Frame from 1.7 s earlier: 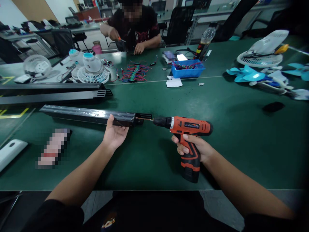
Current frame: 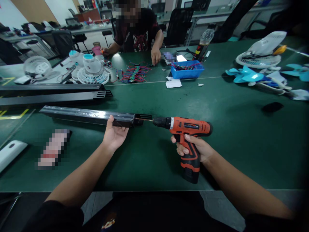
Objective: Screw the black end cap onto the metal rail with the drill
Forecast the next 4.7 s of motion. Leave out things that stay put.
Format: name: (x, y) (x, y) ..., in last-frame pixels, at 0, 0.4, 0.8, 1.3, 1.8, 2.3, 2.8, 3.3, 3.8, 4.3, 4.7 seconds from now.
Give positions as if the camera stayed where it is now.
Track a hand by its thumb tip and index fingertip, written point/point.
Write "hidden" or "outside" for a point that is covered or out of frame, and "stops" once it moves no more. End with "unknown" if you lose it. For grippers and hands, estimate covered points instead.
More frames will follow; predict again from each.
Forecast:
orange and black cordless drill: (187, 135) (187, 135) (188, 132) (188, 132) (188, 132) (189, 130) (188, 127) (188, 130) (186, 134) stops
right hand: (183, 135)/(176, 137) (187, 137)/(176, 136) (192, 132)/(175, 132) (192, 126)/(171, 132) (191, 126)/(174, 134) (194, 125)/(173, 127) (195, 122)/(174, 126) (197, 129)/(179, 139) (192, 136)/(174, 139) (184, 144)/(171, 140) (189, 139)/(172, 140)

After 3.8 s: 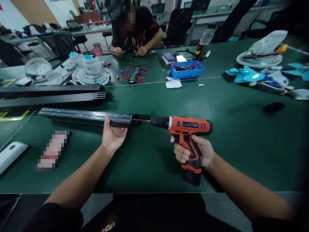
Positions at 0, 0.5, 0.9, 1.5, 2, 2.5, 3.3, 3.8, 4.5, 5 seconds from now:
right hand: (192, 137)/(174, 140) (184, 145)/(171, 141) (189, 140)/(172, 141) (186, 138)/(168, 137) (183, 141)/(173, 141) (180, 143)/(172, 141) stops

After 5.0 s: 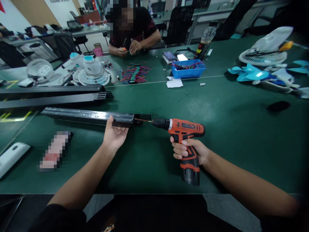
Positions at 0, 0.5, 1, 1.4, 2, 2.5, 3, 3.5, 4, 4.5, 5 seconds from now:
right hand: (182, 143)/(172, 141) (181, 143)/(173, 141) (186, 136)/(174, 141) (183, 146)/(173, 142) (181, 146)/(168, 138) (181, 146)/(172, 141) (182, 142)/(174, 142) (179, 144)/(172, 142) stops

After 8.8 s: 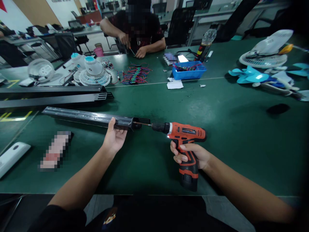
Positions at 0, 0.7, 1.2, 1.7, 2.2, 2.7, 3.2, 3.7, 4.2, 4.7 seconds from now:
right hand: (179, 148)/(173, 147) (179, 144)/(174, 146) (179, 145)/(165, 137) (180, 148)/(170, 144) (180, 147)/(173, 147) (179, 148)/(173, 147) (179, 148)/(172, 147) (180, 138)/(171, 146) stops

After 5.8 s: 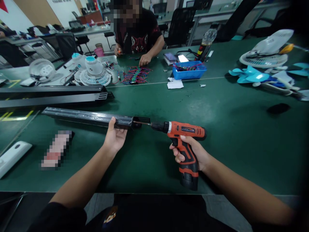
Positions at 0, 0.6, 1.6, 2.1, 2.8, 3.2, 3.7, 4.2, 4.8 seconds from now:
right hand: (178, 136)/(172, 147) (178, 135)/(172, 145) (178, 135)/(173, 145) (179, 137)/(171, 144) (181, 146)/(169, 141) stops

